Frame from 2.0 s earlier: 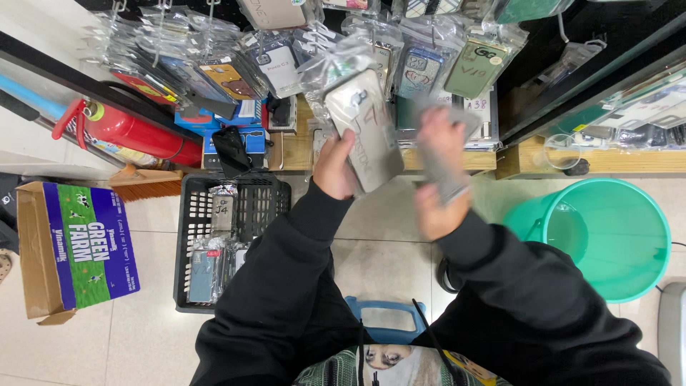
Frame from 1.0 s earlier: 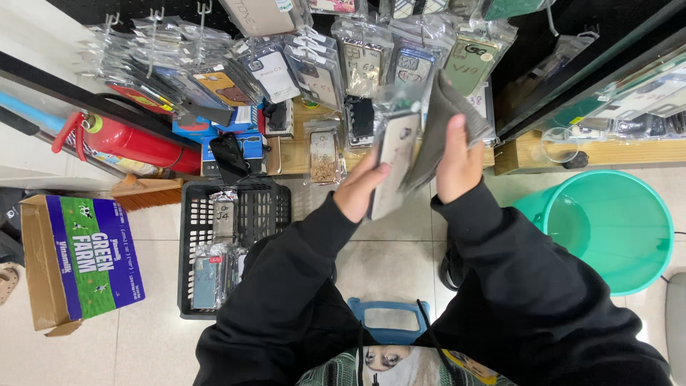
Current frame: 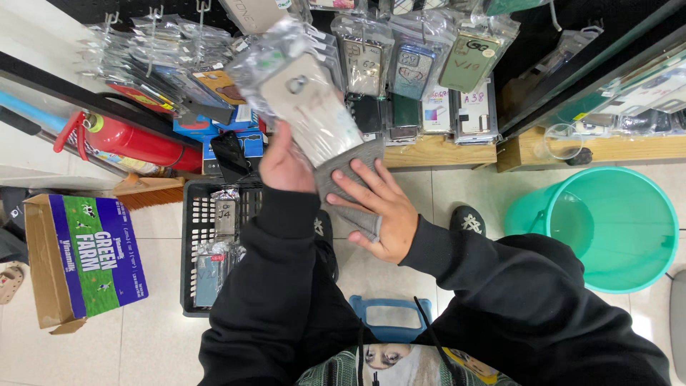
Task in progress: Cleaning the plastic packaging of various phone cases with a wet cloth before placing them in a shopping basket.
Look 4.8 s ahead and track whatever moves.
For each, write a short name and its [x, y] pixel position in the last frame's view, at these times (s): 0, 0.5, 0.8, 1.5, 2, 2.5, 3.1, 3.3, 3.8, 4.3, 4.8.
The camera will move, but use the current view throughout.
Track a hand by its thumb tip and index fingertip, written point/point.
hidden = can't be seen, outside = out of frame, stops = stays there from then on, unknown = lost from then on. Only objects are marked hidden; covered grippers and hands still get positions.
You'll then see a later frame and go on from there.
gray cleaning cloth: [352, 184] [421, 147] [396, 185] [438, 139] [355, 203] [403, 151] [391, 169] [408, 155] [393, 178] [427, 142] [452, 141]
beige phone case in plastic bag with red writing: [311, 109] [351, 127] [345, 136] [353, 126] [330, 134] [391, 215] [377, 214] [374, 198] [381, 192] [389, 183] [383, 189]
left hand: [280, 126]/[300, 87] [380, 150]/[363, 119] [378, 150]/[355, 121] [380, 151]/[359, 119] [291, 131]/[343, 101] [389, 180]/[413, 154] [382, 180]/[389, 164] [382, 189]/[390, 162] [400, 196]/[404, 178] [403, 201]/[411, 164] [380, 182]/[388, 132]
right hand: [350, 238]/[328, 193] [436, 108]/[415, 107] [410, 138]/[408, 156] [400, 139]/[408, 108] [343, 252]/[325, 209] [392, 187]/[390, 123] [384, 210]/[396, 134] [405, 196]/[380, 148] [382, 229]/[358, 184] [422, 139]/[408, 134] [441, 171]/[433, 106]

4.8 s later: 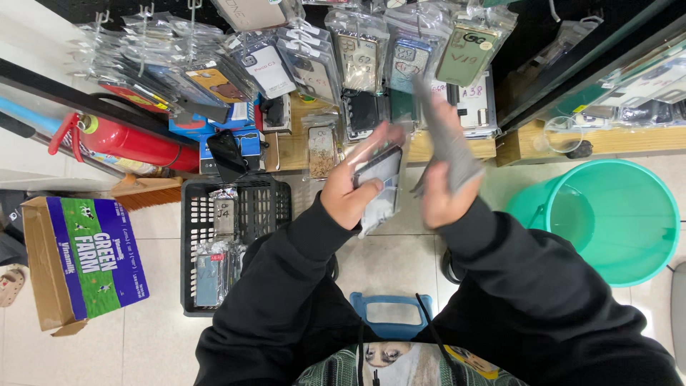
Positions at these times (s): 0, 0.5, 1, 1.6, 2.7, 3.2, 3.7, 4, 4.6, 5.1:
gray cleaning cloth: [446, 137] [407, 145] [414, 169] [411, 147] [366, 195] [473, 189] [492, 186] [499, 187] [505, 191] [458, 155]
beige phone case in plastic bag with red writing: [378, 187] [380, 205] [377, 173] [369, 149] [261, 118] [179, 238] [205, 212] [215, 210] [218, 208] [217, 216]
left hand: [376, 180]/[382, 128] [377, 193]/[387, 147] [373, 160]/[339, 112] [357, 148]/[364, 125] [244, 122]/[245, 86] [196, 253]/[178, 237] [203, 229]/[194, 209] [210, 229]/[206, 212] [245, 228]/[241, 223] [296, 173]/[281, 168]
right hand: [435, 168]/[426, 102] [395, 161]/[389, 115] [421, 124]/[417, 129] [447, 107]/[416, 99] [357, 197]/[389, 191] [494, 176]/[508, 194] [510, 176]/[537, 200] [512, 177]/[533, 191] [521, 184]/[552, 207] [485, 138]/[472, 124]

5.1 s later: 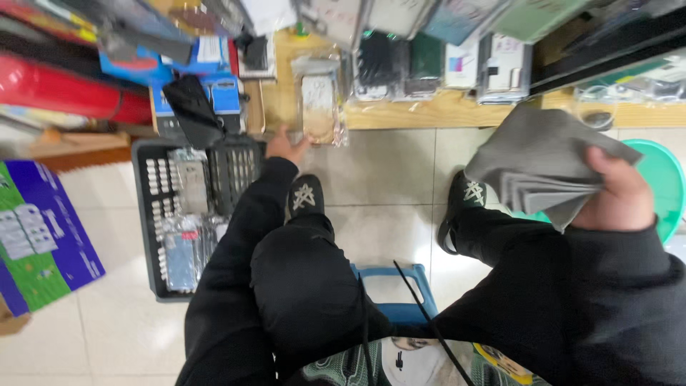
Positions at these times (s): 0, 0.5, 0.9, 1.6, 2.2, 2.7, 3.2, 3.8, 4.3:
gray cleaning cloth: [541, 161] [568, 186] [550, 161] [517, 105] [534, 117] [435, 177] [521, 142] [471, 168] [524, 146]
gold patterned clear phone case in plastic bag: [318, 105] [346, 112] [255, 142] [450, 98] [454, 202] [411, 76] [485, 115] [401, 98] [460, 221]
left hand: [308, 137]/[289, 128] [330, 132]/[321, 131] [285, 184]/[263, 161] [420, 168]/[417, 102] [447, 215]/[472, 131] [383, 143]/[371, 51] [467, 205]/[465, 122] [409, 136]/[373, 59] [435, 196]/[462, 143]
right hand: [593, 150]/[566, 123] [610, 173]/[600, 154] [583, 189]/[569, 139] [597, 64]/[559, 59] [463, 208]/[482, 117] [418, 255]/[402, 198] [458, 208]/[481, 133] [533, 144]/[505, 132] [454, 224]/[471, 148]

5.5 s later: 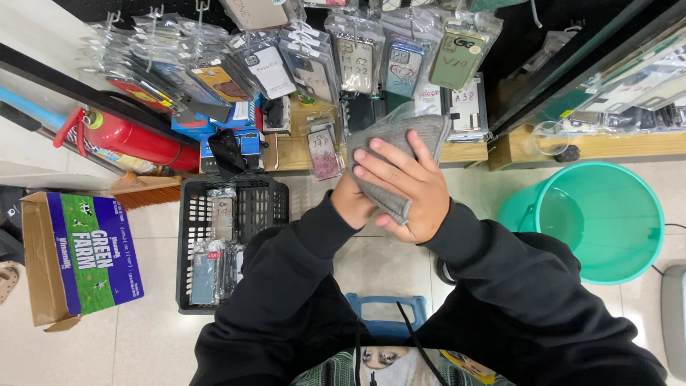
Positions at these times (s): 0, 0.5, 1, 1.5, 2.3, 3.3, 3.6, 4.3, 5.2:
gray cleaning cloth: [394, 163] [390, 168] [421, 143] [440, 127] [433, 132] [395, 150] [402, 148] [412, 134] [387, 144]
gold patterned clear phone case in plastic bag: hidden [375, 206] [384, 189] [377, 172] [387, 193] [381, 218] [383, 210] [387, 203] [376, 220]
left hand: [390, 185]/[398, 154] [394, 188]/[401, 162] [379, 189]/[379, 142] [375, 167]/[373, 116] [392, 176]/[395, 133] [388, 192]/[389, 147] [383, 188]/[380, 143] [396, 186]/[391, 131] [342, 150]/[382, 131]
right hand: [376, 226]/[352, 171] [383, 228]/[353, 187] [437, 180]/[399, 157] [451, 160]/[451, 131] [436, 120]/[426, 110] [391, 198]/[371, 160] [399, 190]/[381, 146] [403, 140]/[404, 103] [363, 198]/[351, 141]

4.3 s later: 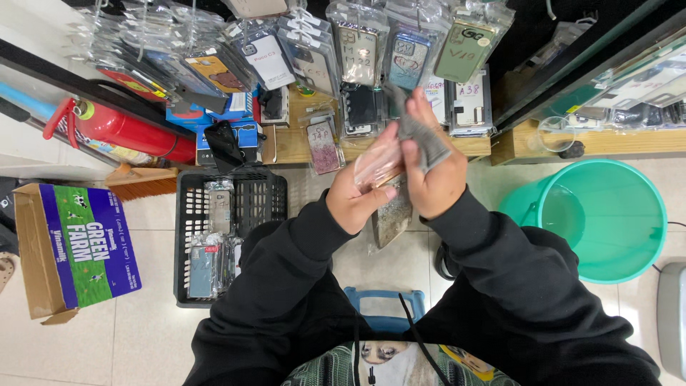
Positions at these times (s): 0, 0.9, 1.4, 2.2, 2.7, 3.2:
gray cleaning cloth: [418, 134] [391, 145] [394, 135] [433, 116] [388, 135] [388, 141]
gold patterned clear phone case in plastic bag: [390, 206] [378, 222] [379, 211] [375, 179] [379, 208] [376, 211]
left hand: [399, 188]/[395, 130] [343, 150]/[386, 129] [327, 164]/[382, 128] [348, 139]/[369, 107] [366, 158]/[369, 115] [361, 154]/[371, 107]
right hand: [408, 141]/[410, 101] [366, 202]/[353, 141] [369, 171]/[366, 119] [440, 122]/[437, 108] [386, 155]/[380, 108] [384, 174]/[379, 120]

